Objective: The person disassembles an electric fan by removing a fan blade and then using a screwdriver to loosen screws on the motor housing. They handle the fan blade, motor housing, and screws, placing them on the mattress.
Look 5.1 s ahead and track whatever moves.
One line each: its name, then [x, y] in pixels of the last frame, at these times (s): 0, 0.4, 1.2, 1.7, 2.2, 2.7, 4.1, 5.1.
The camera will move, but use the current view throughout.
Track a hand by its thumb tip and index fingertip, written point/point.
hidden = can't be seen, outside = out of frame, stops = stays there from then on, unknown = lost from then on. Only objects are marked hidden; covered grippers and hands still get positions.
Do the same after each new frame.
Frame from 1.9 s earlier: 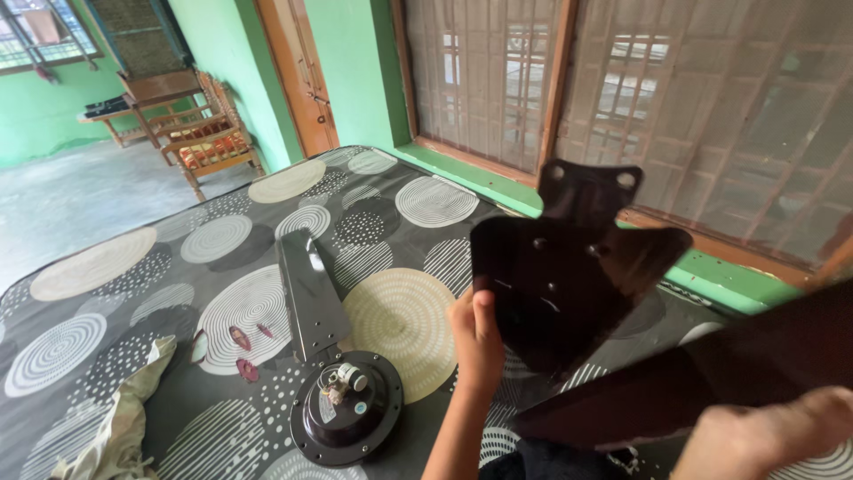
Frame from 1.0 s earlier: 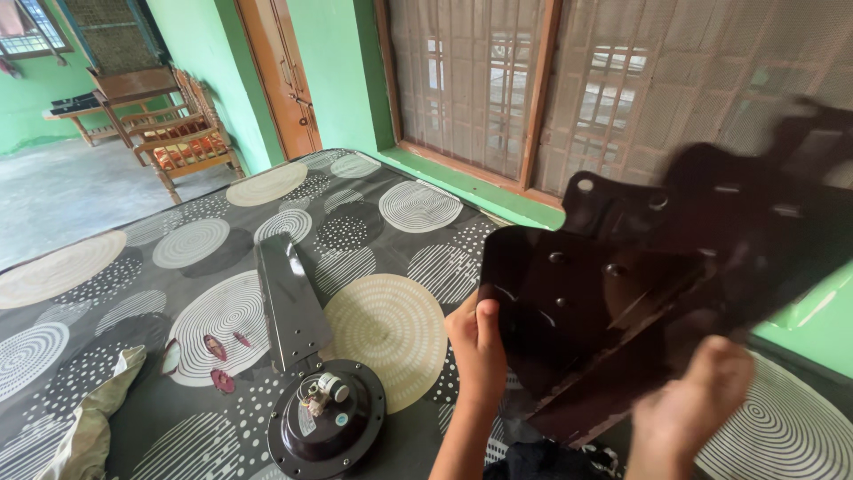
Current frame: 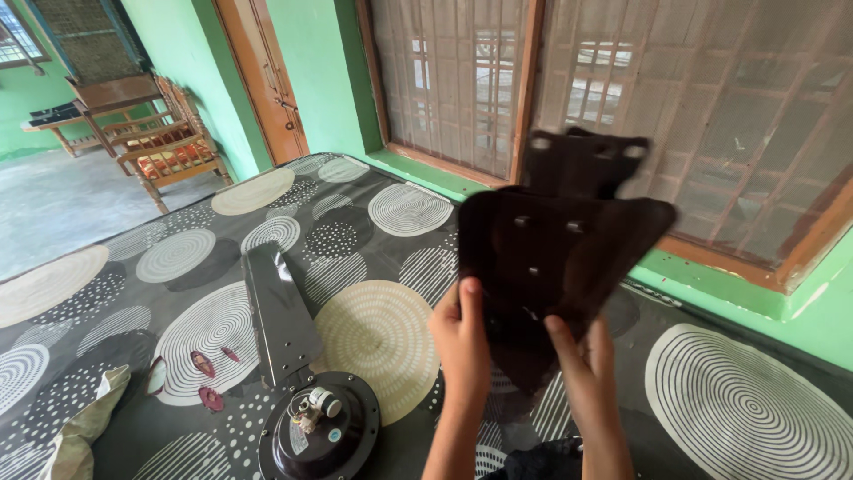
dark brown fan blade: [546, 273] [519, 278] [519, 282] [514, 269] [524, 271] [500, 271] [475, 270] [412, 256]
dark brown fan blade: [560, 267] [537, 272] [531, 280] [523, 268] [533, 270] [505, 271] [478, 269] hidden
left hand: [467, 280]/[479, 317] [456, 274]/[474, 302] [452, 317]/[473, 314] [457, 305]/[472, 299] [459, 300]/[472, 309] [424, 301]/[444, 318] [452, 317]/[440, 300] [402, 261]/[386, 256]
right hand: [550, 315]/[559, 305] [541, 312]/[549, 296] [545, 300]/[547, 293] [547, 279]/[538, 269] [554, 279]/[548, 284] [535, 291]/[533, 297] [499, 276]/[523, 246] [497, 405]/[503, 384]

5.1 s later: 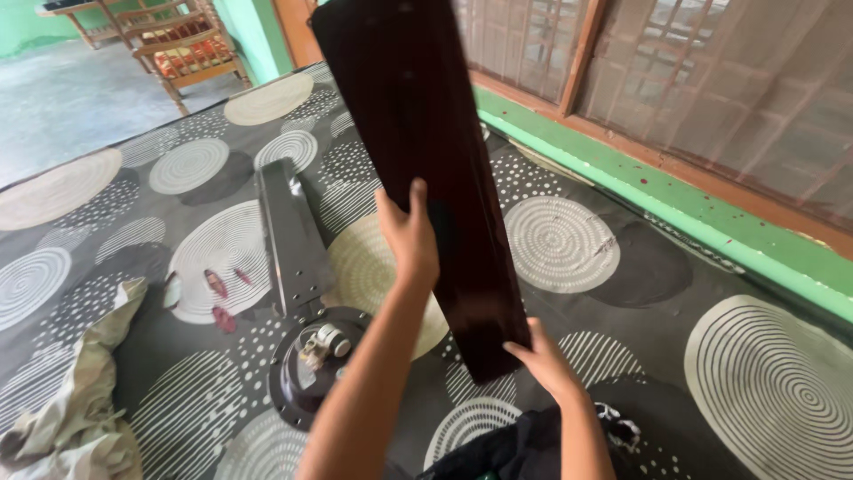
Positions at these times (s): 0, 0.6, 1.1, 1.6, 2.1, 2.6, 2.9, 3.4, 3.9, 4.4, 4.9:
dark brown fan blade: [429, 180] [473, 264] [471, 259] [441, 255] [413, 230] stops
fan motor housing with attached blade: [320, 367] [320, 367] [320, 367] [320, 367] [320, 367] [317, 363] [311, 377] [321, 377] [320, 440] stops
left hand: [418, 183]/[400, 177] [387, 235]/[353, 218] [268, 327]/[234, 315] [268, 410]/[238, 404] [260, 413]/[230, 409] outside outside outside outside outside outside
right hand: [505, 341]/[513, 321] [566, 319]/[555, 316] [556, 321]/[539, 313] [502, 318]/[488, 316] [482, 294]/[503, 285] [305, 355]/[312, 314] [306, 354]/[312, 326] [315, 349]/[322, 336] [315, 414]/[320, 397] [600, 426]/[638, 449] [632, 413]/[638, 414]

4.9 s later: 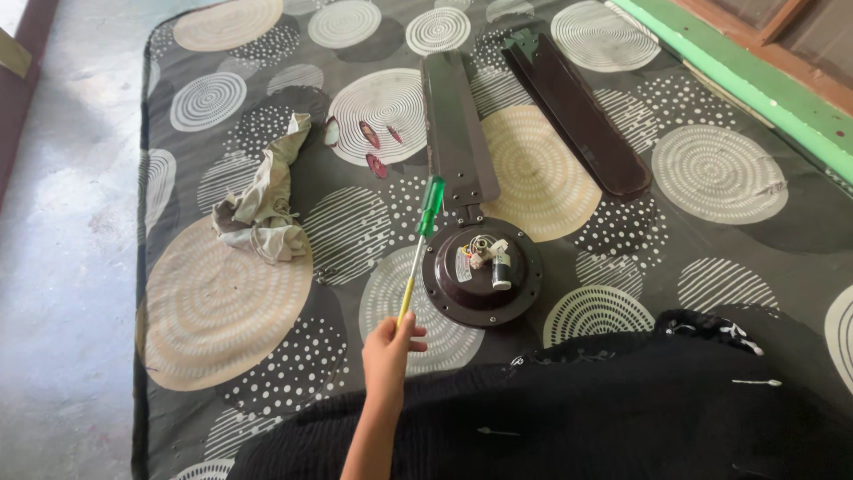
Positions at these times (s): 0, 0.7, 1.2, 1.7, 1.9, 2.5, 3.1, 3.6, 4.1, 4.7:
fan motor housing with attached blade: [482, 272] [482, 277] [474, 298] [483, 296] stops
green and yellow screwdriver: [412, 277] [429, 296] [397, 308] [380, 333] [413, 386] [461, 372] [457, 365] stops
left hand: [408, 313]/[415, 325] [430, 321]/[444, 323] [406, 319]/[417, 319] [384, 345]/[403, 356] [419, 385]/[438, 396] [480, 386]/[456, 363] [499, 362]/[473, 318] stops
right hand: [790, 316]/[787, 324] [519, 239]/[523, 247] [512, 331]/[522, 332] [536, 279]/[541, 271] [534, 283]/[540, 280] [536, 282]/[532, 274] [545, 280]/[536, 275] [541, 286]/[544, 277] [539, 284]/[539, 277] [549, 278]/[536, 275]

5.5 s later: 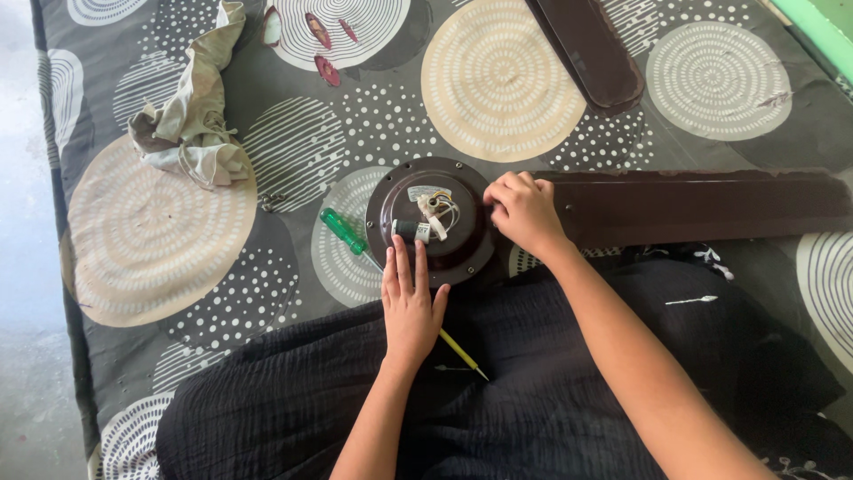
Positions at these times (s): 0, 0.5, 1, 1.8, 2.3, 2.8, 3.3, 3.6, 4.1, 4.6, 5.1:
small metal screw: [489, 201] [495, 202] [463, 226] [420, 266] [269, 216] [269, 202] [267, 203] [271, 203] [278, 195] [269, 193] hidden
left hand: [447, 287]/[417, 243] [448, 288]/[420, 243] [426, 271]/[416, 247] [408, 257]/[409, 260] [274, 220]/[270, 221] [276, 208]/[268, 204] [274, 203]/[269, 205] [279, 204]/[272, 203] [287, 193]/[278, 188] [272, 189]/[269, 189] [249, 199]/[245, 197]
right hand: [498, 207]/[491, 201] [496, 205]/[499, 200] [469, 230]/[465, 218] [442, 270]/[435, 265] [501, 204]/[497, 194] [517, 187]/[517, 180] [513, 186]/[513, 180] [522, 177]/[522, 170] [519, 179]/[521, 173] [522, 175]/[523, 169] [528, 174]/[533, 170]

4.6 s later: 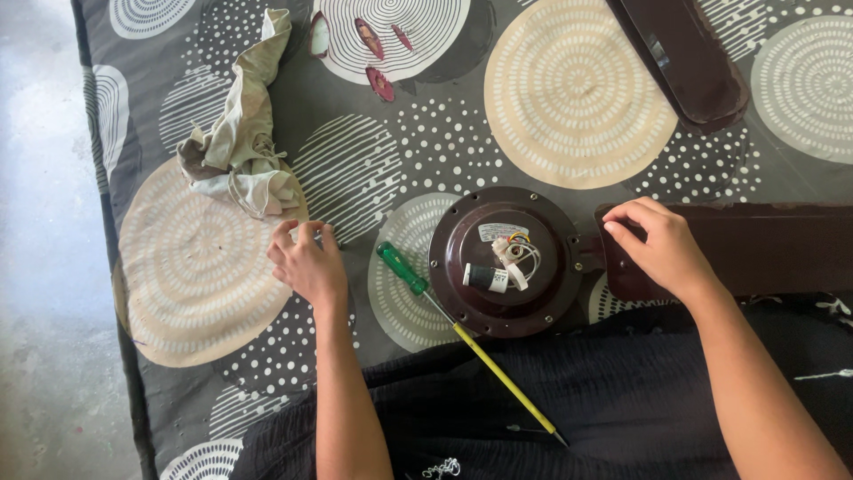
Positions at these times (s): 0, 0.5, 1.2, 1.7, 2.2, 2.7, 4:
left hand: [321, 232]/[318, 231] [299, 246]/[294, 243] [331, 256]/[320, 259] [338, 265]/[331, 262] [511, 324]/[474, 281] [508, 333]/[460, 289] [518, 298]/[498, 274]
right hand: [609, 225]/[609, 217] [617, 224]/[621, 218] [619, 229]/[620, 230] [603, 274]/[605, 251] [584, 284]/[585, 275] [583, 281]/[580, 273] [572, 280]/[578, 270]

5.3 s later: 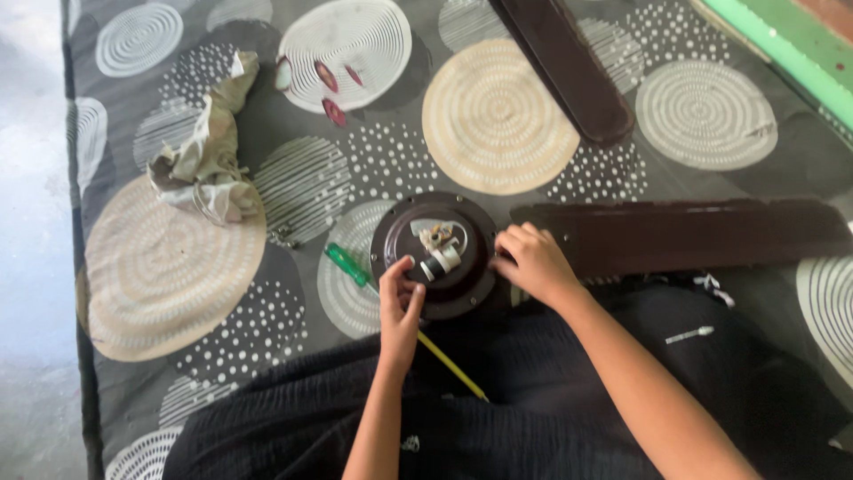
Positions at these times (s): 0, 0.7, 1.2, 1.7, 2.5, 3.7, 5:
small metal screw: [496, 259] [494, 259] [495, 262] [493, 262] [482, 263] [332, 284] hidden
left hand: [423, 289]/[408, 259] [421, 291]/[409, 262] [420, 291]/[408, 264] [421, 292]/[409, 264] [424, 289]/[417, 269] [337, 283]/[331, 277] [266, 254]/[265, 241]
right hand: [500, 265]/[500, 255] [492, 264]/[499, 252] [498, 265]/[495, 258] [496, 268]/[497, 258] [490, 264]/[484, 257] [444, 346]/[463, 345] [433, 358]/[443, 351]

